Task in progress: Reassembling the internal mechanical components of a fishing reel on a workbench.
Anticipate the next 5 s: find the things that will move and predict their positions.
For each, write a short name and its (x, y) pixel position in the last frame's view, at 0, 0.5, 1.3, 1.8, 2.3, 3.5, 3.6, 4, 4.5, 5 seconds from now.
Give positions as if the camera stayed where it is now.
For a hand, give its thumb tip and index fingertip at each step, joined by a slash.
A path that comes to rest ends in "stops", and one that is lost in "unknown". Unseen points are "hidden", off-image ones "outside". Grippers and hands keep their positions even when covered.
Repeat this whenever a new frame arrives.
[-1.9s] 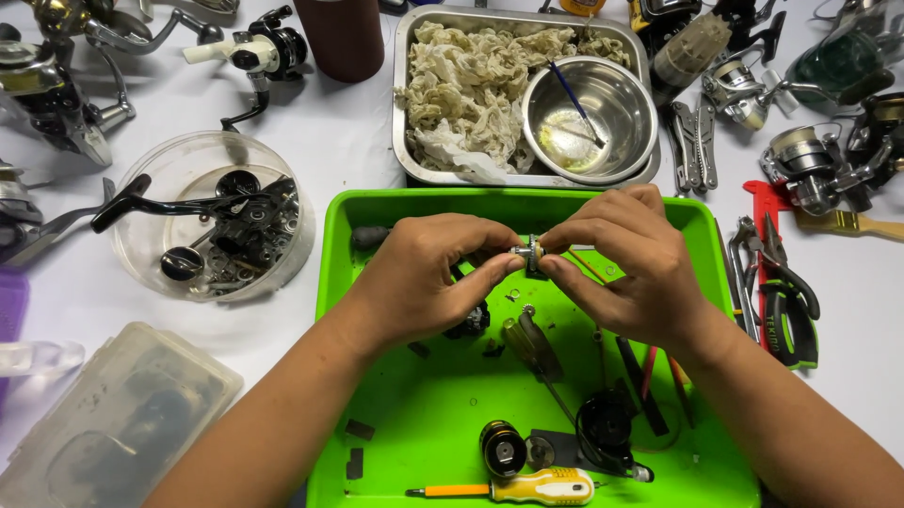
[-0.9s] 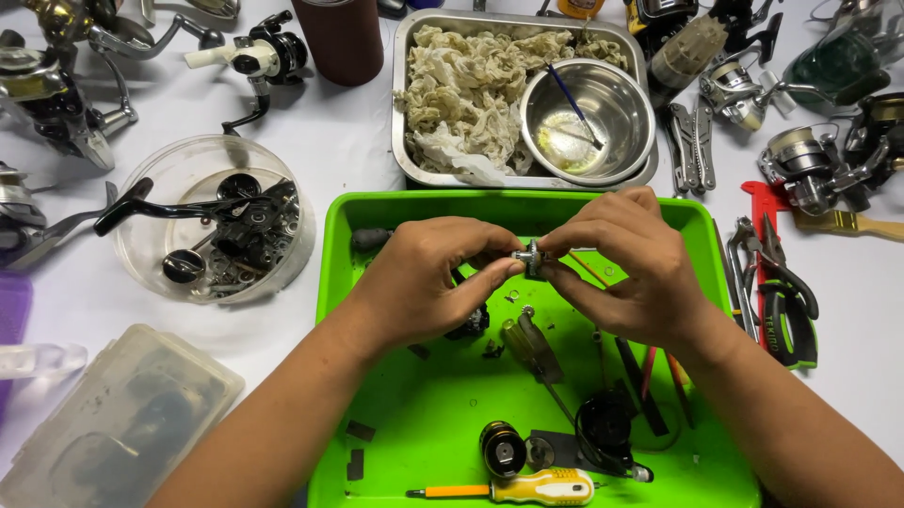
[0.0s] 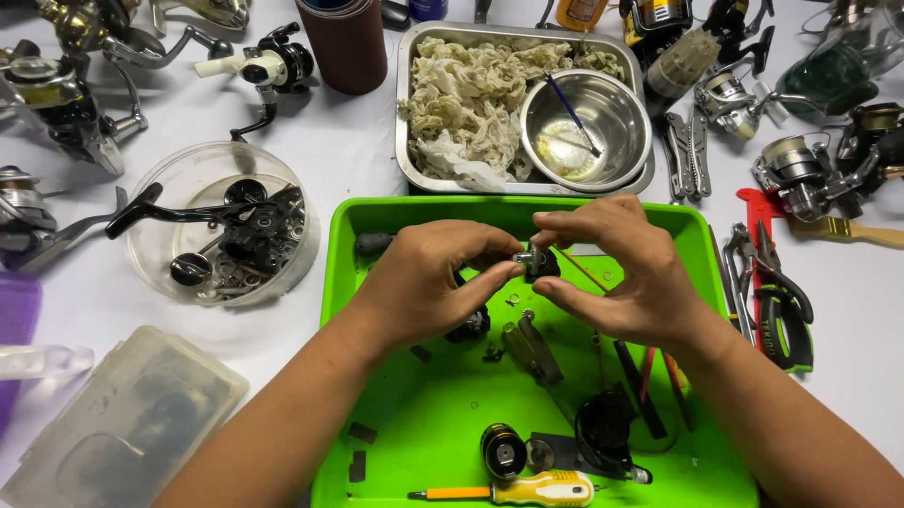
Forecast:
right hand: (534, 279)/(535, 221) (537, 281)/(540, 247) (537, 280)/(541, 244) (541, 270)/(537, 240) (537, 274)/(536, 242) (539, 279)/(540, 243) (536, 280)/(538, 245) (533, 279)/(537, 249) (536, 297)/(544, 226) (535, 284)/(539, 243)

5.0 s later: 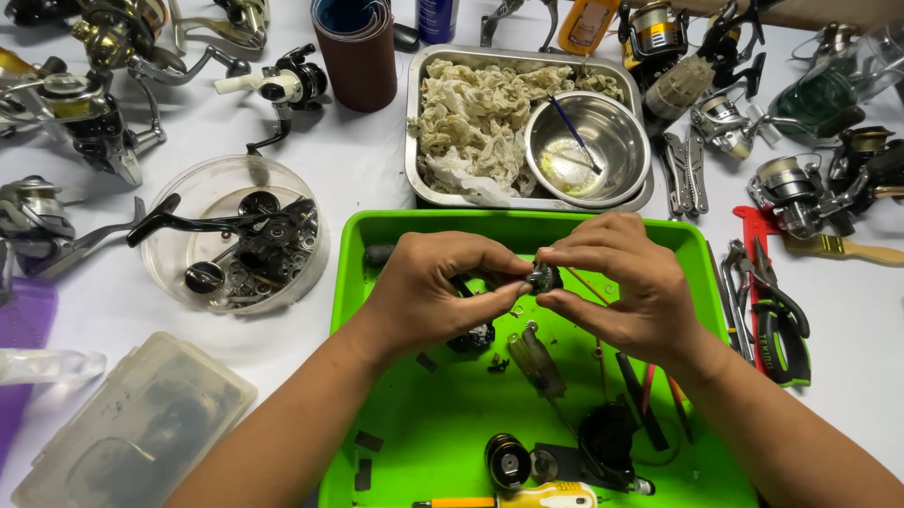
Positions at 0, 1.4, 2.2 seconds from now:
small silver drive gear: (541, 278) (543, 280) (573, 321)
left hand: (519, 284)/(527, 270) (523, 283)/(531, 269) (480, 234)/(487, 176)
right hand: (540, 296)/(544, 257) (541, 295)/(543, 260) (569, 340)/(561, 315)

